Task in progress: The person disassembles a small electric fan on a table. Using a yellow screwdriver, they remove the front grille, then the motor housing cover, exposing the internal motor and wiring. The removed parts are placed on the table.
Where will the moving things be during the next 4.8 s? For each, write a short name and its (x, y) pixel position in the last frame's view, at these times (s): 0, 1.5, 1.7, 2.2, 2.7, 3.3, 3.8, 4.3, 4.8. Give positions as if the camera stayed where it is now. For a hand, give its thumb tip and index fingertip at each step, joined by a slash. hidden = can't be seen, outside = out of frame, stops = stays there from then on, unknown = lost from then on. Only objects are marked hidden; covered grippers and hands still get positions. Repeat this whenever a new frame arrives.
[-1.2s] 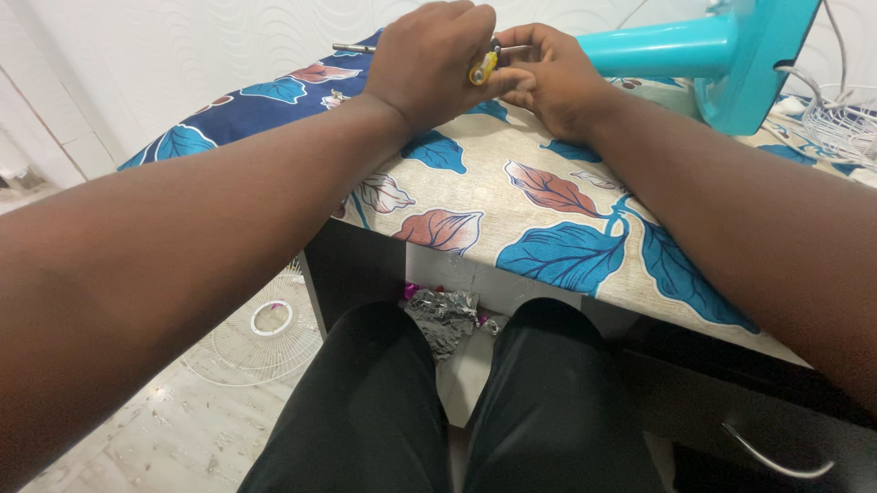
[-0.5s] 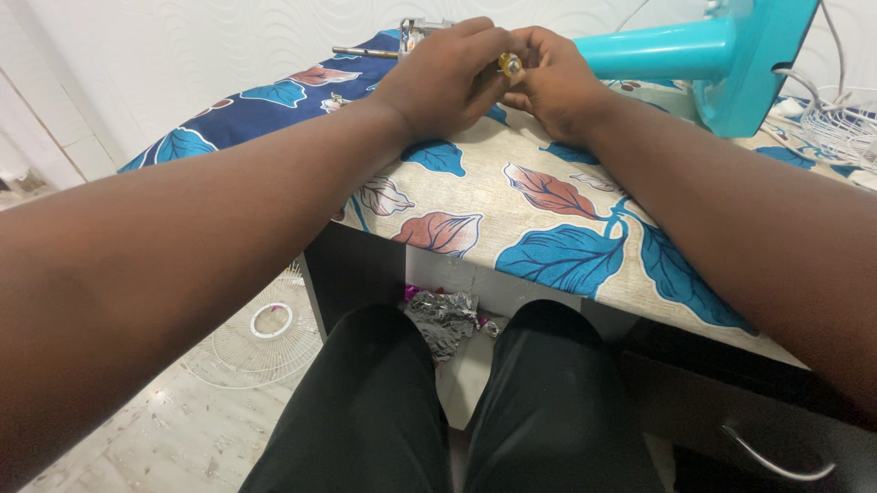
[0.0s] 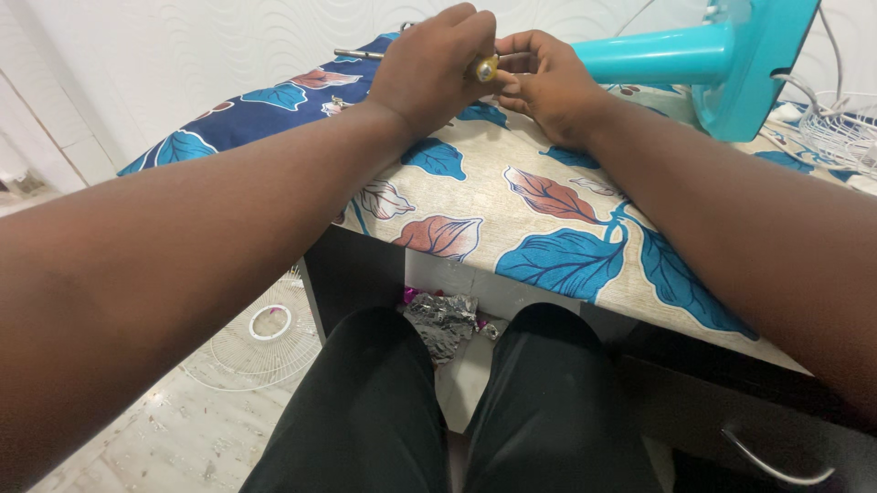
yellow screwdriver: (486, 67) (523, 72) (518, 74) (501, 76) (487, 73) (504, 74) (513, 72) (533, 87) (535, 75)
metal fan motor with shaft: (428, 42) (428, 42) (428, 42) (428, 42) (428, 42) (428, 42) (428, 42) (428, 42) (447, 57)
left hand: (508, 79)/(481, 50) (514, 81)/(535, 55) (522, 89)/(530, 57) (527, 99)/(494, 52) (525, 81)/(480, 64) (516, 94)/(521, 68) (511, 79)/(527, 56) (481, 76)/outside (459, 94)/(438, 15)
right hand: (496, 77)/(498, 51) (504, 70)/(507, 45) (506, 70)/(503, 46) (501, 83)/(506, 44) (500, 93)/(513, 39) (505, 80)/(519, 37) (534, 53)/(527, 66) (549, 58)/(525, 76) (532, 69)/(511, 70)

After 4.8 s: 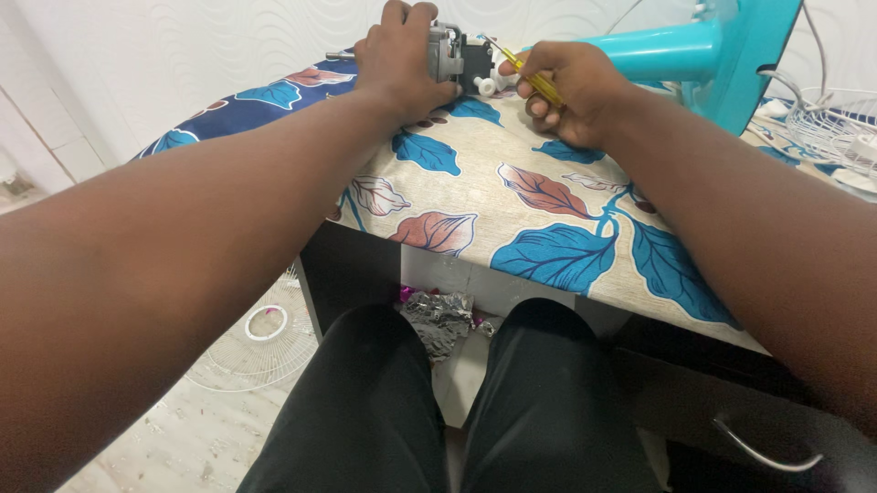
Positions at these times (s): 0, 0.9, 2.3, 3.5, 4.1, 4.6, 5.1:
yellow screwdriver: (529, 74) (516, 62) (520, 61) (523, 67) (516, 64) (500, 79) (516, 60)
right hand: (526, 68)/(505, 69) (522, 73)/(522, 64) (518, 68)/(520, 28) (508, 64)/(523, 37) (511, 61)/(522, 32) (510, 55)/(523, 32) (512, 47)/(535, 45)

